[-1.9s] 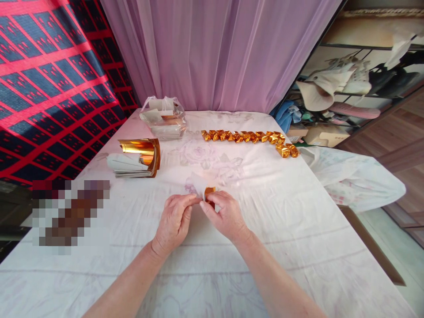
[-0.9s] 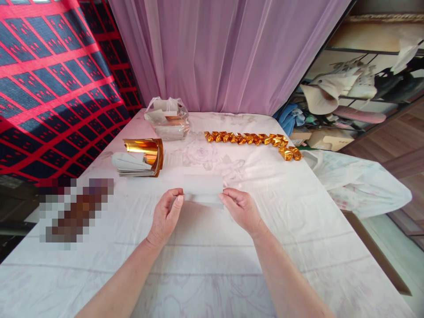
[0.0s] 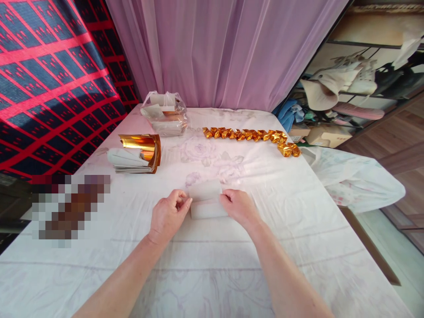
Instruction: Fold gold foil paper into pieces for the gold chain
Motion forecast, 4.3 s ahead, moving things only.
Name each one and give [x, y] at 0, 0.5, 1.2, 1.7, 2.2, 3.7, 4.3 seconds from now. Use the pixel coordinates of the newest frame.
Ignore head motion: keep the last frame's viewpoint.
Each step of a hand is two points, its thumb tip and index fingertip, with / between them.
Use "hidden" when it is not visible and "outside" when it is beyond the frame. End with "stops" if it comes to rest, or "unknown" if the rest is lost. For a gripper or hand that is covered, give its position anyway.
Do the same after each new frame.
gold foil sheet with white backing: [207, 200] [210, 205] [212, 209] [212, 208] [212, 207] [208, 201] [208, 201]
left hand: [188, 200]/[185, 200] [212, 230]/[213, 208] [210, 229]/[213, 212] [210, 227]/[212, 211] [209, 230]/[211, 215] [197, 207]/[197, 201] [197, 207]/[201, 199]
right hand: [223, 197]/[227, 207] [227, 202]/[229, 212] [223, 204]/[216, 207] [232, 214]/[217, 210] [230, 216]/[218, 213] [224, 203]/[226, 212] [224, 203]/[227, 212]

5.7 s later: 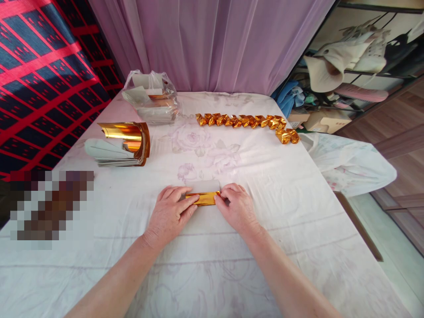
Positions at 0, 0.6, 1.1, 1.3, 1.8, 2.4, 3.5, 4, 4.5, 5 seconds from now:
right hand: [218, 195]/[222, 204] [218, 194]/[222, 204] [218, 194]/[222, 204] [219, 195]/[221, 204] [219, 195]/[222, 204] [219, 194]/[221, 204] [219, 195]/[221, 196] [219, 195]/[219, 198] stops

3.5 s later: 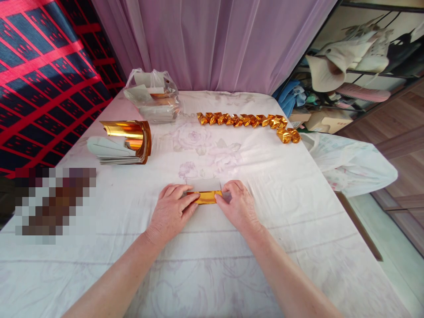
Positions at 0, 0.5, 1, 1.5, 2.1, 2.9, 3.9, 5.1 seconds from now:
right hand: [220, 193]/[222, 194] [219, 194]/[220, 196] [216, 197]/[219, 196] [221, 199]/[219, 197] [222, 198]/[219, 200] [218, 198]/[218, 202] [208, 201]/[210, 204] [217, 202]/[211, 200]

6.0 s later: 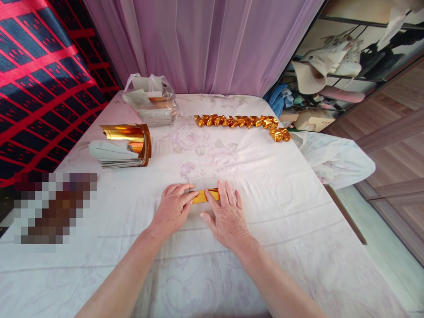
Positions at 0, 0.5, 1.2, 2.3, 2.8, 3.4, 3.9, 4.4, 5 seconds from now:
left hand: [188, 199]/[200, 193] [188, 198]/[199, 193] [188, 198]/[199, 193] [202, 212]/[207, 202] [193, 214]/[199, 204] stops
right hand: [201, 212]/[205, 191] [213, 206]/[223, 187] [208, 218]/[210, 196] [209, 216]/[211, 195] [209, 216]/[213, 195] [208, 217]/[208, 199] [217, 215]/[223, 195] [207, 216]/[211, 193] [205, 215]/[209, 193]

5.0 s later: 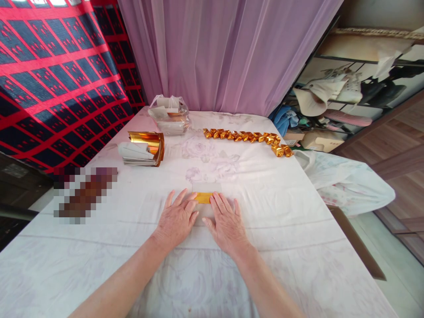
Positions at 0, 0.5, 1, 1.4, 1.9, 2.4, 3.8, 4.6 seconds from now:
right hand: [204, 215]/[210, 197] [207, 215]/[214, 198] [210, 217]/[215, 198] [214, 206]/[214, 195] [209, 207]/[204, 202] [208, 211]/[201, 203] [206, 207]/[202, 206] [209, 206]/[203, 207]

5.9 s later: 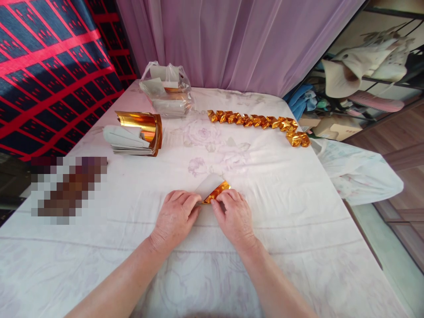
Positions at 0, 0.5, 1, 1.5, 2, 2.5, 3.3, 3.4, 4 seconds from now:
left hand: [197, 206]/[201, 203] [201, 214]/[208, 203] [202, 215]/[207, 203] unknown

